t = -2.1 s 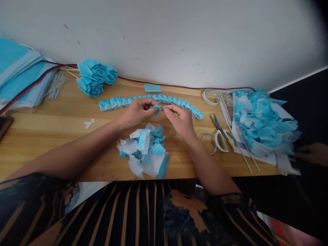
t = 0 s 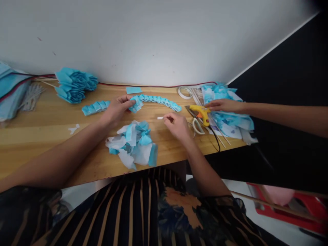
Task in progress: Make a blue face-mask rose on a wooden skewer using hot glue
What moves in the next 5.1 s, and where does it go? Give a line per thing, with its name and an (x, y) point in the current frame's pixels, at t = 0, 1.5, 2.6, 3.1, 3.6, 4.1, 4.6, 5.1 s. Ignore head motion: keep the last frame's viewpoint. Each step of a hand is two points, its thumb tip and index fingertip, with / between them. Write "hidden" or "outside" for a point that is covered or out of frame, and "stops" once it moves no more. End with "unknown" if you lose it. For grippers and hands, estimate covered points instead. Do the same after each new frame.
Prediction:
small folded blue mask piece: (136, 105) (138, 114) stops
left hand: (137, 101)/(134, 103) (124, 83)/(126, 79) (87, 103)/(84, 112) (95, 104)/(95, 110) (94, 104)/(88, 111) (97, 107)/(93, 115) (100, 106)/(100, 113) (97, 105)/(97, 112)
right hand: (165, 119)/(163, 120) (138, 94)/(138, 91) (145, 105)/(140, 107) (101, 100)/(96, 102) (106, 104)/(100, 104) (105, 107)/(103, 111) (111, 107)/(105, 107) (112, 107)/(108, 109)

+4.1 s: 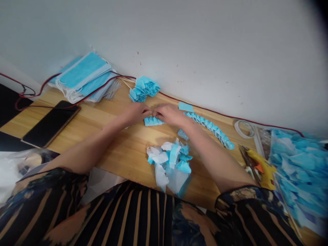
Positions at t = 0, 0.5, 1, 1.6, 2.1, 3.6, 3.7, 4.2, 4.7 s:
pleated blue mask rosette: (152, 121) (154, 120) (154, 120) (155, 120) (154, 122) (154, 113) stops
left hand: (151, 113)/(145, 118) (155, 114)/(151, 119) (152, 112)/(149, 117) (157, 113)/(154, 117) (155, 115)/(154, 119) (156, 117)/(159, 104) stops
right hand: (156, 115)/(153, 117) (162, 117)/(157, 115) (164, 118)/(159, 118) (158, 119)/(158, 116) (158, 121)/(160, 122) (161, 116)/(161, 121) (159, 118)/(159, 123) (160, 119)/(161, 123) (164, 120)/(163, 124)

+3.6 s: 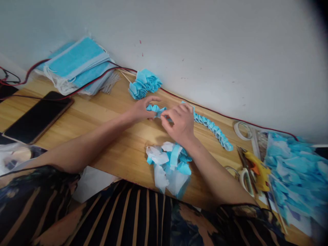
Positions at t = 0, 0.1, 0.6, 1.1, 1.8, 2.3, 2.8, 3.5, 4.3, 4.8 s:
pleated blue mask rosette: (155, 110) (155, 110) (156, 111) (156, 112) (148, 105) (157, 115) (164, 115) (168, 108) (166, 112) (166, 112)
long pleated blue mask strip: (204, 121) (204, 121) (204, 121) (205, 121) (205, 121) (211, 125) stops
left hand: (156, 115)/(161, 101) (157, 115)/(162, 102) (158, 117)/(163, 103) (157, 117)/(163, 103) (149, 109)/(155, 97) (160, 122)/(167, 103) (166, 122)/(171, 102) (167, 111)/(165, 114) (166, 117)/(160, 123) (166, 118)/(159, 123)
right hand: (163, 114)/(162, 119) (160, 117)/(160, 121) (161, 117)/(162, 122) (165, 118)/(164, 122) (166, 118)/(165, 123) (165, 118)/(164, 114) (168, 117)/(163, 108) (172, 111)/(171, 99) (167, 117)/(165, 108) (166, 118)/(169, 118)

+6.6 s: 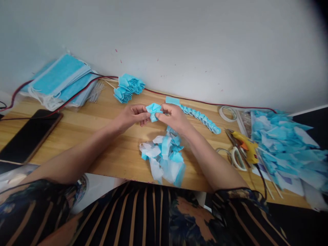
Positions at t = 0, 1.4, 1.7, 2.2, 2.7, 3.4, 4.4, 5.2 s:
pleated blue mask rosette: (154, 111) (163, 104) (169, 106) (176, 107) (171, 108) (175, 110) (176, 115) (177, 116)
yellow hot glue gun: (248, 147) (246, 141) (278, 142) (254, 134) (247, 130) (229, 139) (212, 136) (211, 134)
left hand: (155, 116)/(148, 119) (162, 113)/(156, 112) (171, 113)/(163, 112) (175, 113)/(166, 115) (170, 113)/(164, 115) (173, 116)/(165, 119) (175, 121)/(167, 123) (176, 122)/(167, 124)
right hand: (156, 114)/(162, 117) (251, 149)/(247, 151) (270, 151)/(273, 143) (244, 144)/(240, 138) (240, 144)/(241, 132) (231, 142)/(216, 141) (216, 136)/(200, 132) (212, 134)/(202, 143)

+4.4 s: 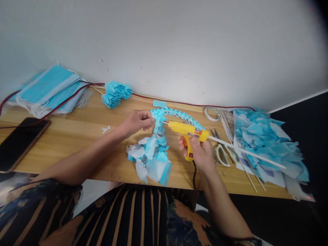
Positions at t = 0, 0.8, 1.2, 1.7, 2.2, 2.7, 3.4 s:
yellow hot glue gun: (188, 133) (188, 132) (197, 132) (265, 172) (230, 147) (251, 152) (225, 142)
right hand: (190, 133)/(180, 131) (187, 132)/(182, 141) (204, 132)/(191, 138) (295, 174)/(261, 167) (253, 147)/(230, 142) (273, 155)/(246, 154) (231, 151)/(227, 152)

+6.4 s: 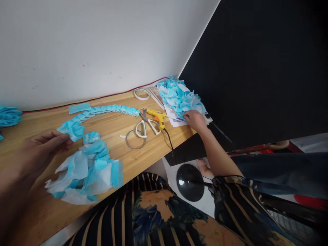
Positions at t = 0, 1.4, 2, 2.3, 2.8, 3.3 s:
yellow hot glue gun: (158, 117) (158, 117) (156, 116) (166, 117) (154, 119) (154, 119)
right hand: (186, 116)/(184, 117) (190, 75)/(188, 72) (166, 118)/(160, 111) (173, 118)/(169, 112) (153, 124)/(153, 117) (149, 135)/(150, 123)

